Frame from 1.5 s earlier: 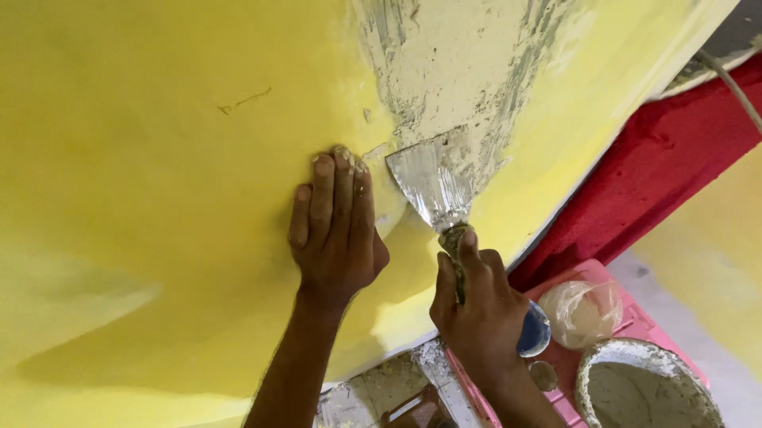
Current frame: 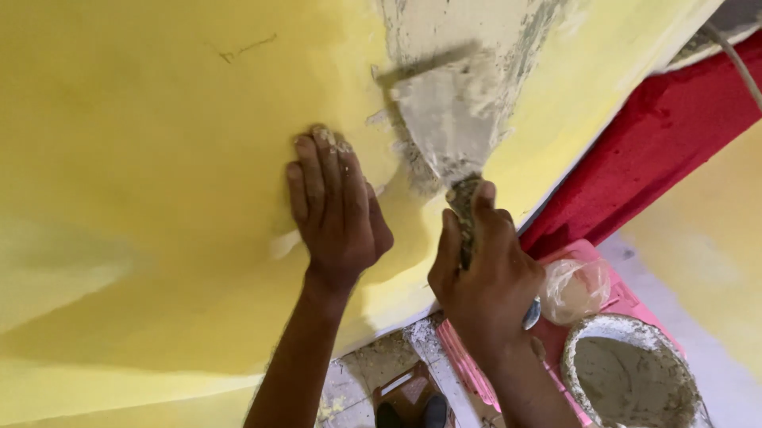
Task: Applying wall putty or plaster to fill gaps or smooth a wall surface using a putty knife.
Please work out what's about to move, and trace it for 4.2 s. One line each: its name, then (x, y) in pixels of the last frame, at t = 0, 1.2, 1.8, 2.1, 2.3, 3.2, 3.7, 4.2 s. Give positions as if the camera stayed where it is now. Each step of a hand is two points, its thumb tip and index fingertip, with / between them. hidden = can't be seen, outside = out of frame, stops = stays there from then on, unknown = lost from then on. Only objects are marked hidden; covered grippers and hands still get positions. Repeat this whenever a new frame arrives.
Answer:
metal putty knife: (457, 160) (450, 216) (446, 152) (451, 217) (461, 247) (476, 217) (478, 244) (444, 254)
left hand: (370, 185)/(352, 148) (379, 190)/(362, 148) (375, 181)/(366, 139) (379, 181)/(370, 141) (385, 183)/(371, 142) (387, 192)/(379, 154) (388, 193)/(379, 153) (406, 201)/(395, 161)
right hand: (452, 215)/(488, 191) (452, 256)/(474, 232) (449, 210)/(480, 181) (450, 254)/(470, 231) (460, 283)/(479, 263) (466, 260)/(491, 242) (467, 282)/(490, 262) (452, 290)/(468, 271)

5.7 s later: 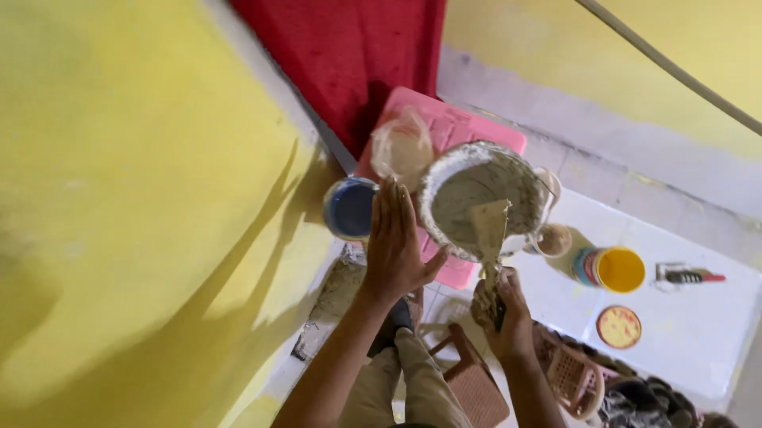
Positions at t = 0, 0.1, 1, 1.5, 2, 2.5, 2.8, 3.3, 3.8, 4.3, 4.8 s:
metal putty knife: (491, 252) (538, 253) (570, 240) (498, 186) (497, 196) (496, 203) (495, 197) (504, 164) (489, 199) (530, 201) (400, 156)
left hand: (441, 241)/(402, 190) (469, 251)/(419, 189) (477, 245)/(427, 193) (478, 249)/(432, 191) (482, 251)/(434, 194) (482, 252)/(433, 196) (483, 253)/(433, 196) (481, 252)/(434, 197) (480, 253)/(434, 198) (447, 243)/(415, 192) (223, 252)/(163, 196)
right hand: (507, 281)/(495, 283) (529, 286)/(530, 282) (565, 267)/(577, 260) (504, 184)/(505, 182) (497, 187)/(499, 185) (505, 189)/(509, 187) (505, 192)/(510, 190) (491, 195)/(495, 191) (498, 197)/(500, 184) (552, 208)/(558, 197) (439, 183)/(438, 142)

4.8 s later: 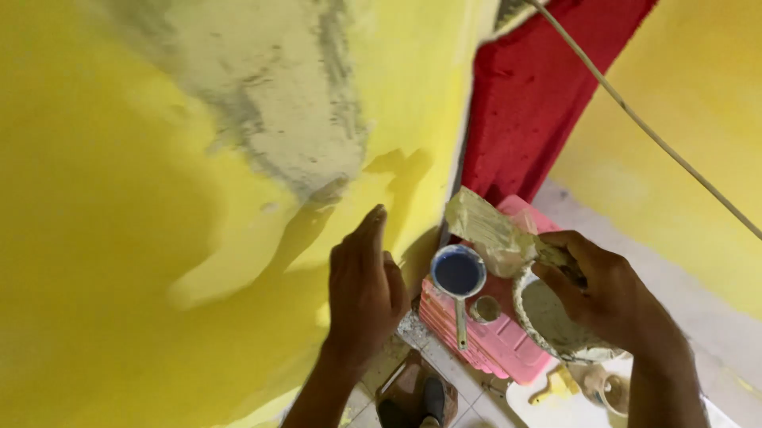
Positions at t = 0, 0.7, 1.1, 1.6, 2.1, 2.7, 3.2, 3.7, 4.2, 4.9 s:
metal putty knife: (514, 244) (347, 165) (371, 157) (340, 141) (356, 173) (350, 178) (331, 88) (365, 180) (355, 187) (366, 202)
left hand: (387, 259)/(380, 213) (193, 207)/(84, 206) (193, 199)/(79, 196) (177, 170)/(82, 150) (166, 166)/(68, 145) (164, 162)/(54, 142) (164, 167)/(61, 149) (156, 156)/(47, 146) (213, 171)/(187, 133) (218, 180)/(207, 144)
right hand: (539, 271)/(544, 244) (367, 214)/(381, 188) (392, 209)/(410, 171) (364, 172)/(362, 175) (368, 198)/(372, 205) (364, 205)/(373, 212) (354, 122)/(359, 136) (375, 204)/(379, 212) (365, 213)/(374, 221) (375, 221)/(380, 227)

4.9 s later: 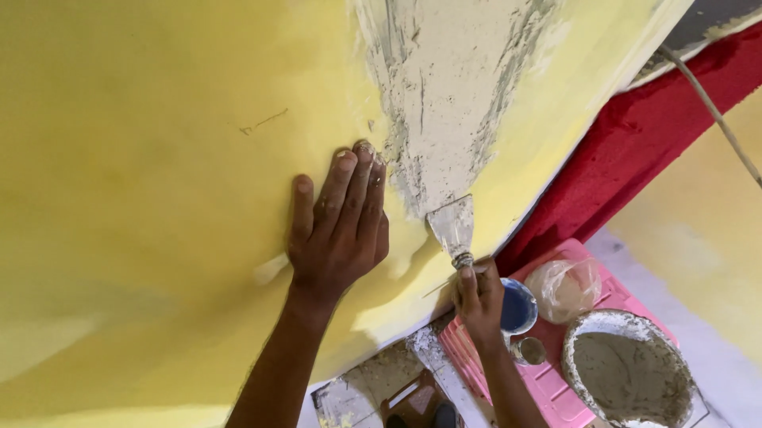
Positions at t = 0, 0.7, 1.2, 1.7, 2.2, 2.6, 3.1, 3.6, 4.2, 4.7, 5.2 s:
metal putty knife: (458, 245) (464, 230) (472, 229) (435, 263) (472, 174) (460, 255) (435, 228) (487, 169) (467, 258) (472, 233) (450, 249)
left hand: (372, 198)/(375, 160) (370, 197)/(374, 161) (364, 200)/(364, 166) (354, 226)/(338, 204) (349, 222)/(336, 201) (354, 221)/(341, 202) (355, 225)/(343, 205) (352, 224)/(339, 203) (344, 214)/(326, 188) (350, 216)/(338, 189) (350, 216)/(337, 191)
right hand: (465, 267)/(466, 274) (469, 258)/(469, 263) (478, 259)/(478, 263) (439, 289)/(442, 304) (478, 221)/(476, 229) (464, 276)/(465, 283) (445, 259)/(455, 267) (502, 215)/(501, 230) (474, 285)/(472, 297) (476, 257)/(478, 267) (457, 271)/(462, 278)

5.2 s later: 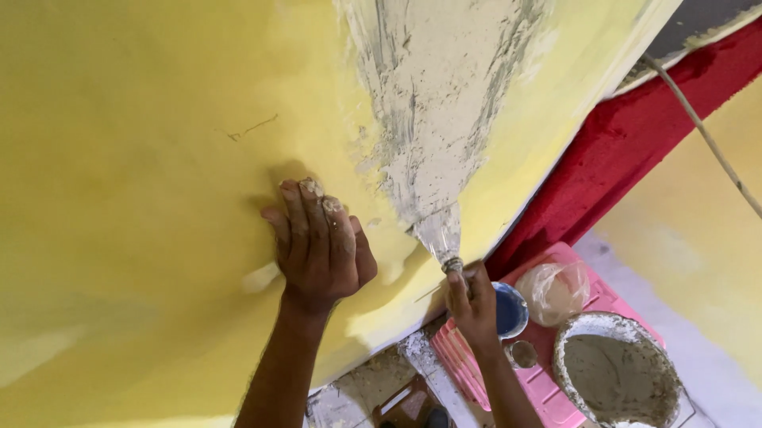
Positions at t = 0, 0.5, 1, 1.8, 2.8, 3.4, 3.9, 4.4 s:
metal putty knife: (446, 250) (447, 201) (483, 235) (647, 15) outside outside (575, 119) (517, 56)
left hand: (346, 221)/(331, 197) (346, 220)/(333, 200) (358, 217)/(337, 186) (368, 69)/outside (360, 83)/outside (352, 80)/outside (352, 80)/outside (348, 84)/outside
right hand: (454, 271)/(459, 278) (454, 231)/(463, 240) (486, 267)/(478, 266) (628, 99)/(638, 104) (650, 25)/(677, 45) (645, 48)/(674, 52) (562, 159)/(583, 164) (518, 107)/(548, 117)

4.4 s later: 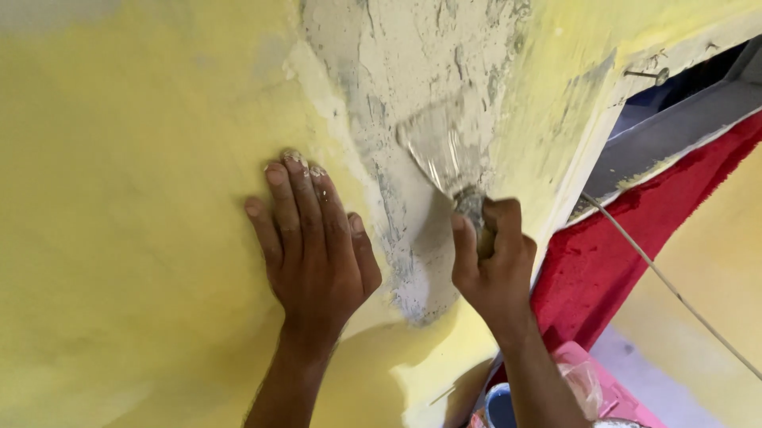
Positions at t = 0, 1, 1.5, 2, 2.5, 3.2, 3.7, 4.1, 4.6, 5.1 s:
metal putty knife: (456, 183) (479, 249) (530, 201) (510, 151) (523, 133) (539, 262) (486, 150) (551, 170) (485, 157) (559, 198)
left hand: (345, 216)/(314, 170) (341, 217)/(320, 172) (344, 207)/(316, 155) (324, 189)/(290, 134) (325, 182)/(288, 132) (316, 176)/(273, 122) (321, 183)/(293, 131) (322, 185)/(289, 134) (325, 185)/(292, 134) (321, 188)/(285, 138)
right hand: (463, 214)/(485, 219) (479, 274)/(494, 271) (541, 231)/(549, 224) (526, 171)/(547, 156) (535, 174)/(565, 153) (549, 299)/(563, 289) (507, 181)/(531, 168) (550, 202)/(573, 197) (486, 200)/(510, 189) (554, 235)/(551, 246)

